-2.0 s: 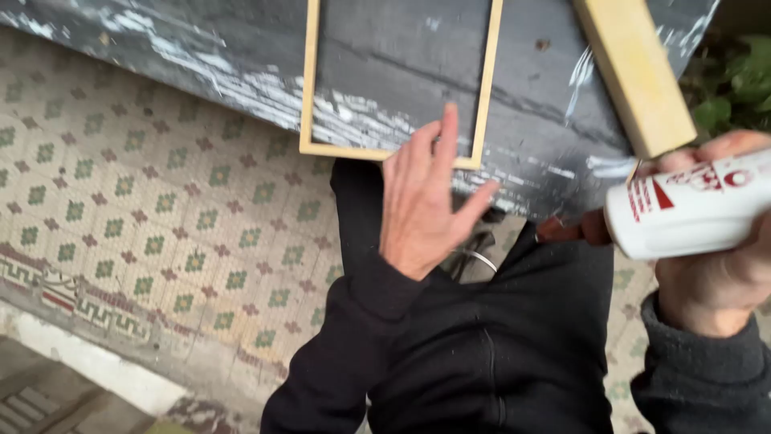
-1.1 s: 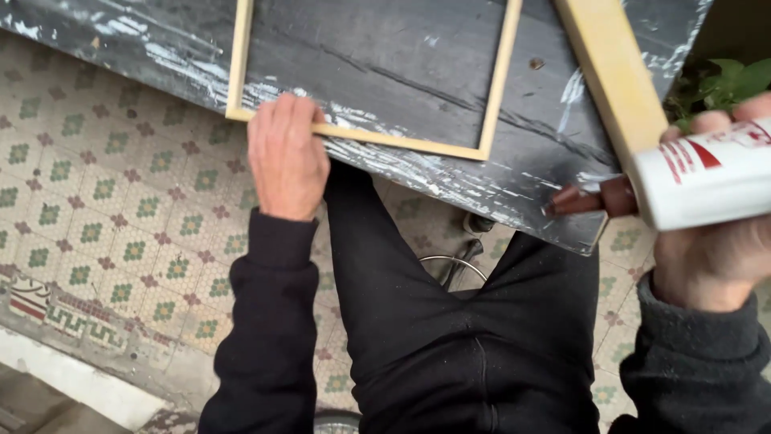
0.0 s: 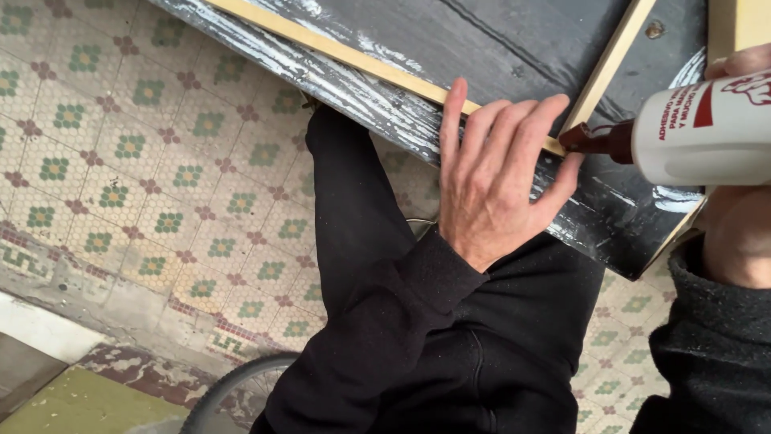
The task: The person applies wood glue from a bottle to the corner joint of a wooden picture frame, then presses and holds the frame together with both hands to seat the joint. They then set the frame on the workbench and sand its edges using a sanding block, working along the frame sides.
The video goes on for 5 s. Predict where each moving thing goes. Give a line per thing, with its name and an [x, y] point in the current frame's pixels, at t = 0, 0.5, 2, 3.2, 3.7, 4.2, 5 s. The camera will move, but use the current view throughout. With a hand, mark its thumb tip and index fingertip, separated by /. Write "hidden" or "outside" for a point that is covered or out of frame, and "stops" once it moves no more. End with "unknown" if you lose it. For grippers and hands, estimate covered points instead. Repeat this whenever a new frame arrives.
light wooden picture frame: [428, 24] [428, 24] [428, 24] outside [517, 3] [493, 43] [486, 70]
white glue bottle with brown nozzle: [728, 136] [704, 147] outside hidden hidden [723, 123] [699, 154]
left hand: [576, 155]/[560, 95] [582, 158]/[574, 90] [548, 182]/[585, 149] [427, 145]/[466, 46] [534, 189]/[545, 140] [558, 166]/[554, 110] [529, 156]/[543, 114]

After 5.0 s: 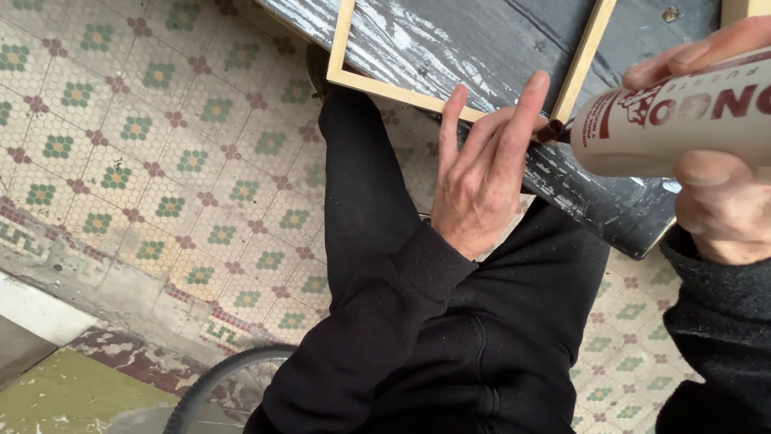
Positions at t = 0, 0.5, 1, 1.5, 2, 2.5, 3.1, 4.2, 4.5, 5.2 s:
light wooden picture frame: [470, 30] [474, 20] outside outside outside outside outside outside outside outside
white glue bottle with brown nozzle: [681, 118] [748, 178] outside outside outside outside outside outside outside outside
left hand: [518, 136]/[529, 84] [517, 137]/[541, 87] [549, 174]/[574, 132] [544, 222]/[536, 183] [513, 210]/[556, 193] [481, 219]/[485, 210] [478, 195]/[469, 220] [589, 379]/[614, 413] [598, 380]/[652, 430] [605, 377]/[660, 418]

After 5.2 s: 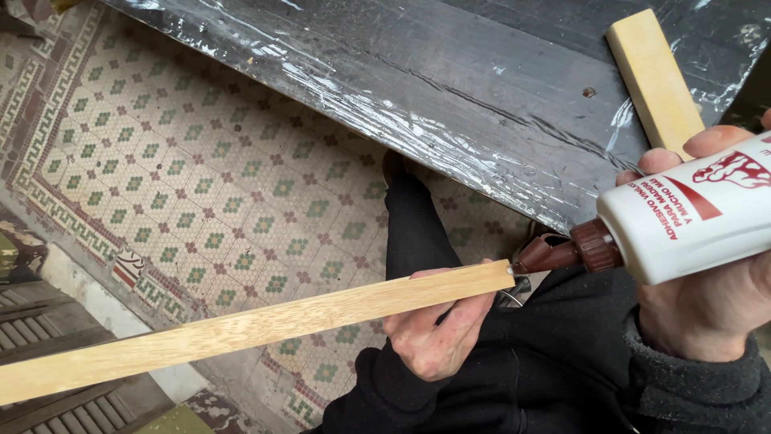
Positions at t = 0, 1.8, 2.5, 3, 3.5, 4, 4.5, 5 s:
light wooden picture frame: [259, 329] [243, 227] [299, 288] [319, 298] [320, 294] [326, 288] [328, 283] [346, 296]
left hand: [489, 276]/[492, 269] [390, 220]/[367, 218] [463, 332]/[438, 307] [503, 340]/[475, 326] [517, 340]/[497, 326] [518, 335]/[491, 322] [517, 345]/[496, 333] [494, 337]/[458, 308]

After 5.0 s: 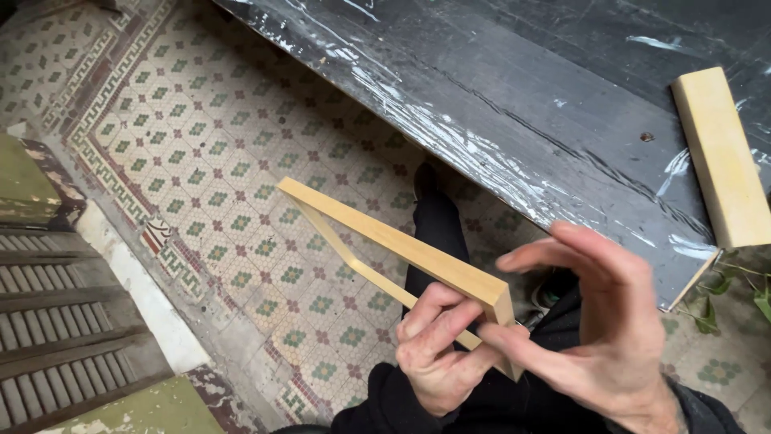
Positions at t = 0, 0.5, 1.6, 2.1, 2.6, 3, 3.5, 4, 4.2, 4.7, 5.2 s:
light wooden picture frame: [398, 265] [407, 241] [419, 231] [399, 252] [314, 236] [333, 257] [387, 237] [335, 241] [319, 278] [320, 279] [331, 268]
left hand: [514, 336]/[487, 302] [425, 305]/[424, 292] [330, 250]/[346, 268] [289, 204]/[296, 157] [419, 273]/[426, 242] [453, 287]/[456, 248] [440, 297]/[441, 242] [428, 292]/[440, 253] [446, 308]/[453, 265] [452, 315]/[459, 274] [454, 316]/[462, 273]
right hand: [491, 335]/[564, 234] [462, 251]/[531, 155] [539, 256]/[588, 219] [524, 294]/[615, 243] [513, 297]/[547, 242] [501, 346]/[524, 260] [467, 343]/[510, 241] [494, 367]/[496, 229] [487, 389]/[483, 246] [485, 410]/[484, 262] [561, 418]/[512, 266]

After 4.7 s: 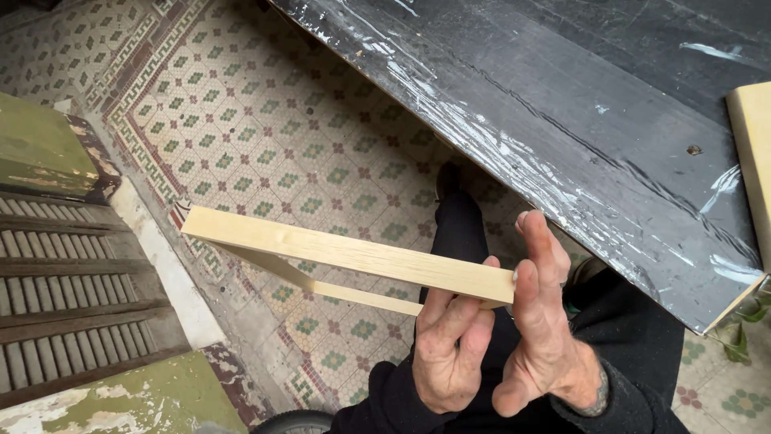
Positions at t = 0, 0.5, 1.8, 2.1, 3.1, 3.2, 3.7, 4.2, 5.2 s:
light wooden picture frame: [352, 265] [363, 255] [345, 254] [336, 306] [351, 313] [351, 314] [356, 311] [353, 308] [402, 310]
left hand: [481, 315]/[493, 274] [483, 316]/[495, 274] [365, 262]/[351, 219] [426, 308]/[403, 245] [446, 337]/[426, 258] [448, 339]/[430, 258] [453, 341]/[438, 262] [455, 336]/[438, 259] [394, 302]/[383, 243]
right hand: [511, 414]/[525, 264] [594, 430]/[551, 271] [544, 389]/[516, 271] [530, 423]/[467, 271] outside/[486, 291] outside/[480, 298] outside/[482, 332] [551, 427]/[521, 293] [553, 387]/[594, 248]

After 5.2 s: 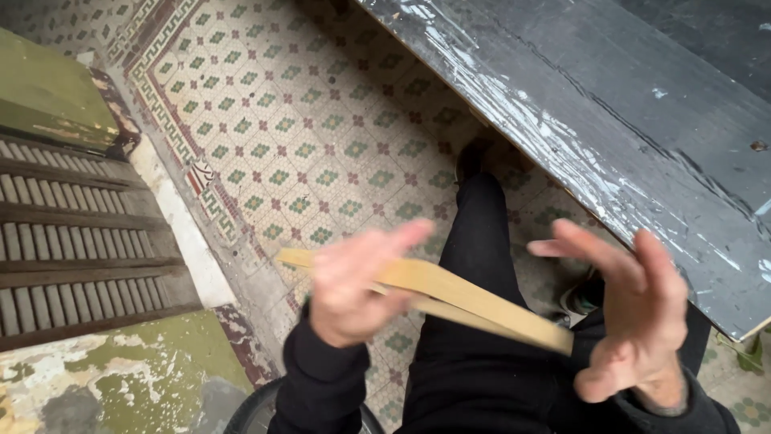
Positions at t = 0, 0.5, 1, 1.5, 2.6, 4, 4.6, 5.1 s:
light wooden picture frame: [428, 293] [396, 262] [402, 281] [428, 210] [378, 216] [383, 220] [395, 218] [396, 220]
left hand: [420, 283]/[410, 221] [257, 274]/[293, 223] [315, 287]/[354, 235] [453, 316]/[456, 302] [525, 298]/[527, 279] [537, 300]/[539, 282] [542, 309]/[543, 290] [542, 305]/[545, 285]
right hand: [587, 384]/[645, 239] [510, 287]/[639, 195] [441, 298]/[511, 198] [490, 373]/[514, 260] outside/[583, 309] outside/[549, 329] outside/[568, 316] outside/[594, 309]

